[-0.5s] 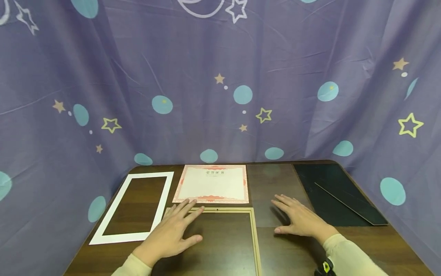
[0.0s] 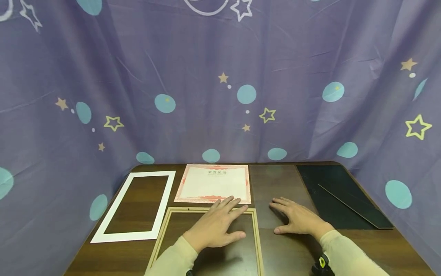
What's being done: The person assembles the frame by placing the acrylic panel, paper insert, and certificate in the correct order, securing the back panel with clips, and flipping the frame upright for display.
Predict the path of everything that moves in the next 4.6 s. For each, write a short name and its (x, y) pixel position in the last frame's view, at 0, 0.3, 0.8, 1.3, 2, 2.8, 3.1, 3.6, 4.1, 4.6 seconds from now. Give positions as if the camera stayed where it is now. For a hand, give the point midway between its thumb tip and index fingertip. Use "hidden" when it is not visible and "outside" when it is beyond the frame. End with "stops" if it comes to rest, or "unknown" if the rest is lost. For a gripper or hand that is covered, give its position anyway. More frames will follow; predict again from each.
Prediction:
clear acrylic panel: (279, 194) (279, 194) (279, 194) (279, 194) (280, 193) (281, 194) (280, 196) (271, 193) (258, 192) (248, 192)
left hand: (241, 220) (250, 216) (253, 205) (253, 207) (254, 209) (253, 204) (253, 211) (244, 206) (231, 198) (215, 190)
right hand: (267, 217) (267, 216) (268, 218) (268, 219) (266, 221) (264, 216) (259, 220) (256, 221) (242, 220) (251, 209)

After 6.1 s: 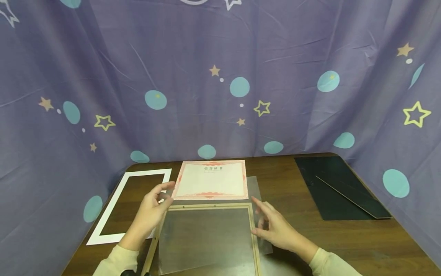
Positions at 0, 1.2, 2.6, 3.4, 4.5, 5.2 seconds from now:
clear acrylic panel: (214, 224) (210, 236) (246, 228) (242, 234) (242, 239) (242, 240)
left hand: (168, 191) (166, 231) (202, 229) (196, 234) stops
right hand: (247, 214) (242, 226) (278, 221) (275, 226) (277, 234) (278, 235)

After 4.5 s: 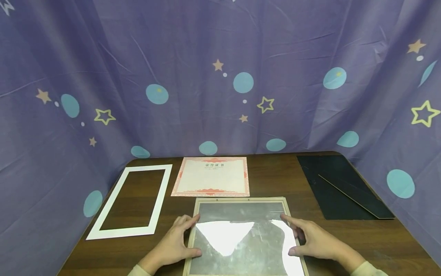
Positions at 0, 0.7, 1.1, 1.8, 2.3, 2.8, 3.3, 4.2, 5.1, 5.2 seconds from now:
left hand: (197, 232) (198, 230) (199, 230) (201, 235) (201, 235) (201, 236) (200, 239) stops

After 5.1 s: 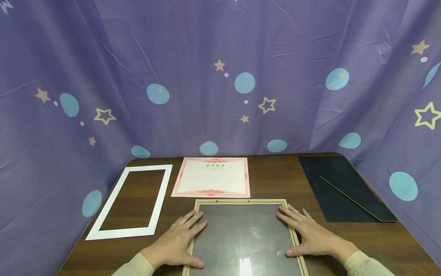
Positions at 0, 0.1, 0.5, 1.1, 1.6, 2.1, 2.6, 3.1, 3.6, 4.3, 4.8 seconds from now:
white paper mat border: (132, 199) (132, 199) (132, 199) (132, 199) (132, 199) (132, 199) (132, 201) (132, 201) (131, 203) (152, 219) (156, 212)
left hand: (200, 242) (200, 242) (198, 241) (199, 241) (190, 230) (146, 227) (145, 232) (145, 234) (146, 234) (182, 229) (190, 232)
right hand: (277, 232) (276, 232) (274, 231) (275, 232) (274, 232) (275, 229) (254, 224) (221, 230) (210, 227) (188, 214) (186, 215)

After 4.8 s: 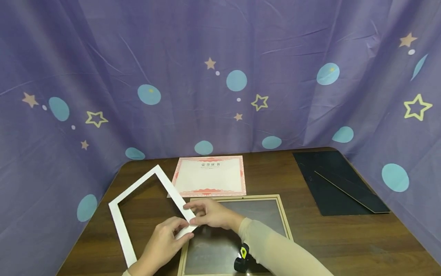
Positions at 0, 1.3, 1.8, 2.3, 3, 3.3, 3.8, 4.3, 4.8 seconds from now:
white paper mat border: (150, 214) (200, 169) (228, 165) (230, 167) (225, 169) (228, 164) (234, 180) (235, 185) (232, 188)
left hand: (185, 232) (185, 201) (185, 178) (192, 178) (193, 181) (208, 196) (220, 209) (209, 203) (187, 195)
right hand: (181, 215) (235, 189) (263, 186) (265, 180) (273, 171) (277, 167) (276, 170) (273, 183) (272, 186)

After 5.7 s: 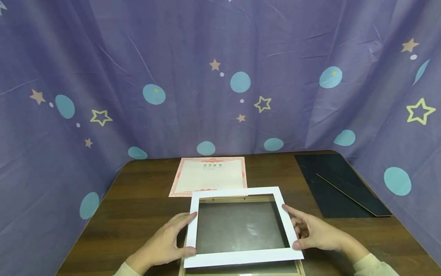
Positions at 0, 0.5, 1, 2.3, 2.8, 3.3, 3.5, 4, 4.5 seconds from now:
white paper mat border: (240, 224) (241, 232) stops
left hand: (191, 230) (191, 244) (191, 245) (192, 246) (194, 242) (196, 236) (200, 239) stops
right hand: (283, 223) (284, 234) (282, 234) (279, 234) (278, 232) (277, 225) (272, 229) stops

